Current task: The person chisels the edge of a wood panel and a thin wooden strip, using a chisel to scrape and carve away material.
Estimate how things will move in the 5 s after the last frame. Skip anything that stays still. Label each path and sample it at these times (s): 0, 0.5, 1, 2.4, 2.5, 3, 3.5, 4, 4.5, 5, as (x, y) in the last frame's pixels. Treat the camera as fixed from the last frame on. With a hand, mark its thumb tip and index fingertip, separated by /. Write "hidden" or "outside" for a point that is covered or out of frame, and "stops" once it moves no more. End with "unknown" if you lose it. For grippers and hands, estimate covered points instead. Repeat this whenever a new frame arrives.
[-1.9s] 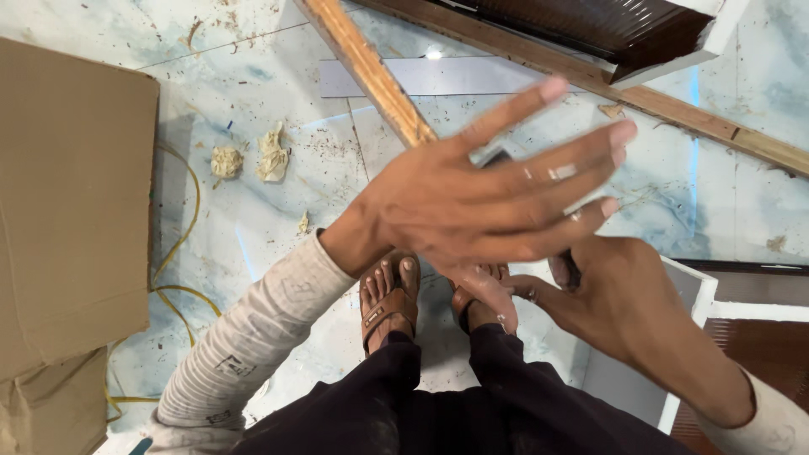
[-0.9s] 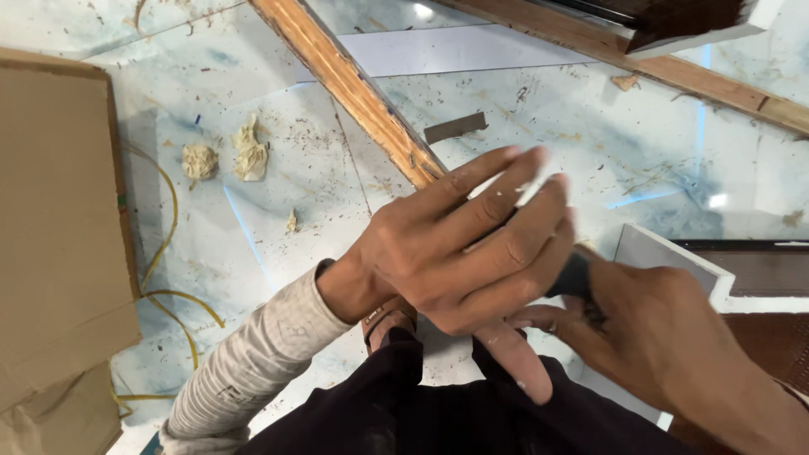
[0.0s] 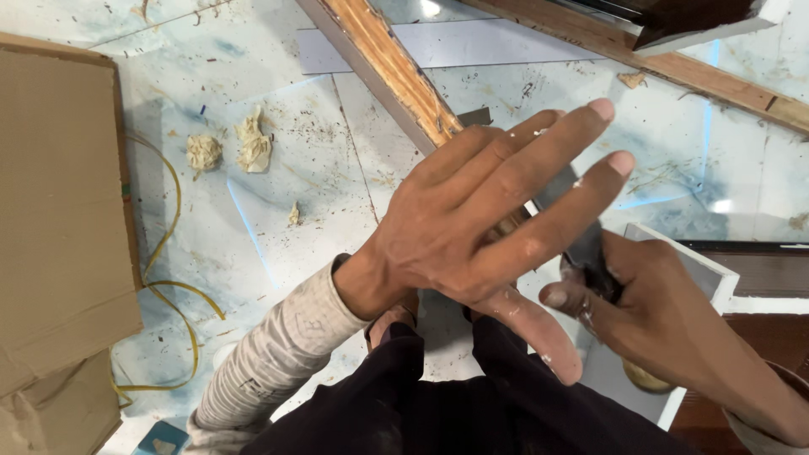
brown laminated wood panel: (404, 99) (386, 120) (388, 119) (394, 118) (397, 123) (392, 122) (405, 129) (396, 120) (420, 117) (401, 89)
wide chisel with wooden handle: (588, 259) (583, 291) (587, 279) (503, 192) (497, 189) (501, 187) (484, 198) (486, 180) (551, 221) (625, 236)
left hand: (544, 376)/(605, 168) (559, 374)/(599, 184) (572, 368)/(556, 205) (534, 413)/(589, 214) (531, 421)/(573, 214) (488, 437)/(598, 217) (546, 406)/(552, 218) (582, 382)/(544, 238) (552, 397)/(575, 220) (519, 314)/(558, 121)
right hand: (548, 298)/(585, 297) (550, 309)/(580, 277) (561, 310)/(603, 290) (571, 308)/(600, 298) (577, 307)/(601, 292) (573, 296)/(599, 282) (580, 301)/(592, 250) (556, 308)/(575, 289) (574, 306)/(580, 298) (563, 274)/(607, 277)

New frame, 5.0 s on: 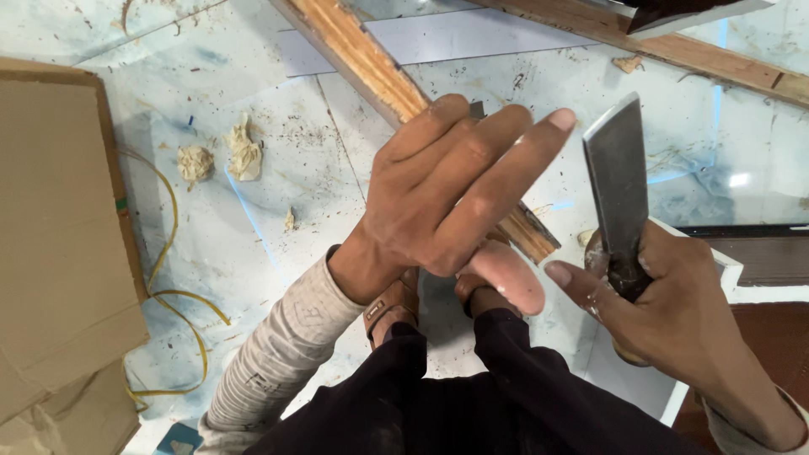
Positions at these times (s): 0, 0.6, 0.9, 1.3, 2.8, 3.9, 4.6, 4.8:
brown laminated wood panel: (389, 91) (394, 98) (380, 98) (372, 76) (369, 72) (440, 159) stops
wide chisel with wooden handle: (622, 234) (638, 223) (640, 224) (671, 224) (641, 299) (663, 319) (657, 312) (657, 312)
left hand: (515, 320)/(551, 121) (546, 281)/(539, 143) (550, 280)/(545, 149) (547, 230)/(544, 129) (557, 208)/(544, 142) (469, 11)/(436, 31) (452, 11)/(448, 23) (452, 6)/(447, 22)
right hand: (560, 273)/(604, 275) (551, 260)/(568, 230) (558, 251)/(572, 245) (590, 236)/(591, 240) (651, 342)/(666, 274) (672, 359)/(696, 291) (660, 346)/(686, 284) (666, 353)/(684, 285)

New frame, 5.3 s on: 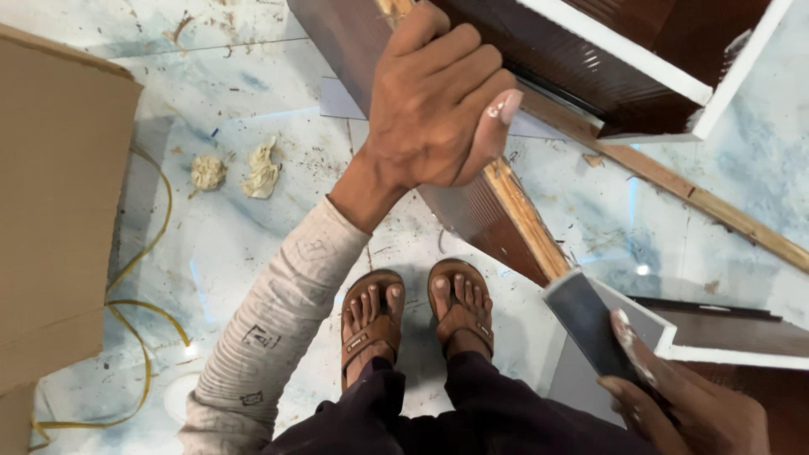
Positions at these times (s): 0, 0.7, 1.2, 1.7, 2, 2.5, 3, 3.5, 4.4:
brown laminated wood panel: (470, 196) (457, 196) (442, 202) (442, 201) (441, 204) (434, 209) (435, 206) (441, 200) (421, 151)
wide chisel with wooden handle: (609, 356) (614, 352) (618, 350) (608, 348) (599, 327) (577, 295) (614, 310) (697, 283) (621, 320)
left hand: (503, 87)/(495, 98) (495, 84)/(488, 91) (487, 88)/(477, 101) (489, 96)/(479, 103) (485, 96)/(472, 107) (478, 106)/(468, 115) (489, 93)/(466, 112) (493, 87)/(471, 101) outside/(445, 11)
right hand: (609, 382)/(619, 323) (615, 378)/(622, 318) (625, 381)/(640, 321) (603, 366)/(619, 302) (596, 361)/(607, 295) (584, 345)/(592, 275) (616, 361)/(635, 298) (699, 403)/(701, 312) (646, 369)/(652, 319)

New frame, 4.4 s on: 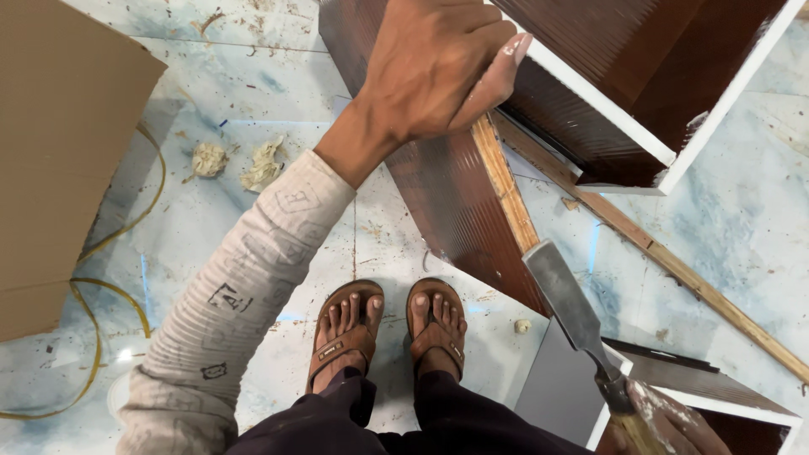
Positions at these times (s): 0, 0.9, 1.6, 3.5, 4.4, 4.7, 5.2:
brown laminated wood panel: (455, 171) (454, 175) (455, 177) (442, 139) (441, 137) (446, 146) (443, 136)
wide chisel with wooden handle: (592, 348) (584, 335) (560, 295) (569, 303) (562, 282) (562, 292) (565, 294)
left hand: (508, 46)/(497, 60) (507, 58)/(504, 61) (521, 77)/(505, 84) outside outside outside outside
right hand: (609, 394)/(620, 347) (600, 397)/(600, 364) (591, 390)/(594, 365) (591, 372)/(597, 344) (583, 375)/(591, 344) (581, 369)/(578, 346) (588, 365)/(594, 337)

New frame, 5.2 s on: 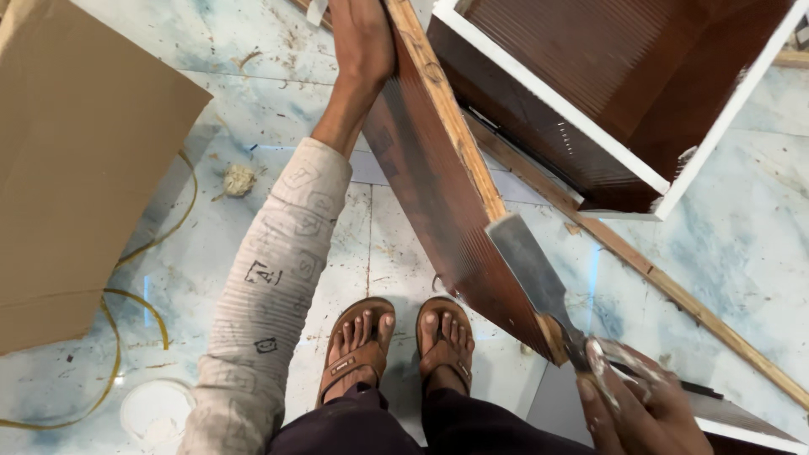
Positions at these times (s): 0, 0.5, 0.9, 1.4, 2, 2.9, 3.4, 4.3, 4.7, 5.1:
brown laminated wood panel: (445, 177) (449, 191) (439, 184) (444, 184) (453, 198) (459, 192) (457, 198) (464, 205) (454, 199) (459, 208)
wide chisel with wooden handle: (561, 318) (548, 287) (535, 276) (542, 291) (546, 312) (564, 316) (540, 261) (529, 234) (514, 216) (524, 236)
left hand: outside outside outside outside outside (417, 5)/(417, 7) outside outside outside outside
right hand: (587, 387)/(591, 360) (578, 360)/(592, 338) (568, 349)/(574, 324) (565, 347)/(575, 324) (570, 370)/(575, 352) (580, 376)/(581, 344) (566, 343)/(573, 316) (552, 298)/(565, 267) (541, 297)/(554, 264) (543, 298)/(554, 265)

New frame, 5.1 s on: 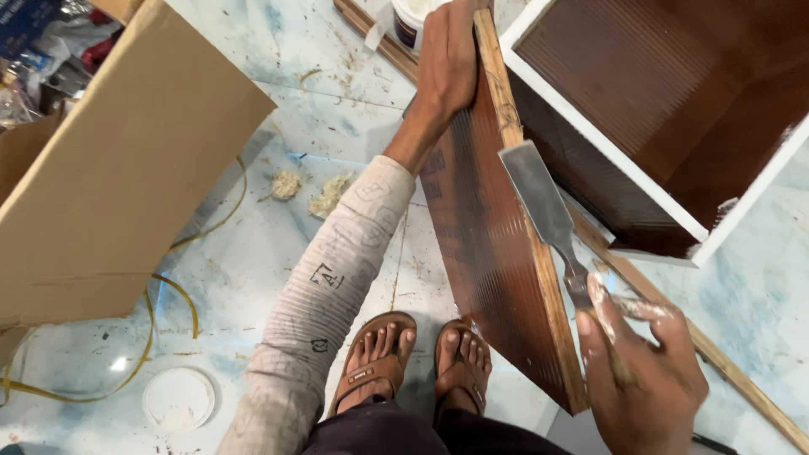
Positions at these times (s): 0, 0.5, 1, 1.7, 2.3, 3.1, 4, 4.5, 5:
wide chisel with wooden handle: (566, 253) (557, 232) (560, 252) (553, 229) (554, 242) (558, 237) (539, 207) (525, 182) (528, 196)
left hand: (459, 8)/(468, 15) (460, 17)/(468, 1) (454, 11)/(469, 1) (458, 17)/(468, 4) (451, 16)/(455, 5) (448, 6)/(464, 11) outside/(462, 46) (434, 1)/(461, 54) (427, 29)/(441, 34)
right hand: (580, 314)/(595, 283) (573, 308)/(591, 275) (575, 305)/(592, 277) (571, 302)/(587, 279) (571, 301)/(588, 270) (568, 292)/(583, 261) (557, 274)/(570, 238) (543, 254)/(555, 218) (544, 263)/(558, 226)

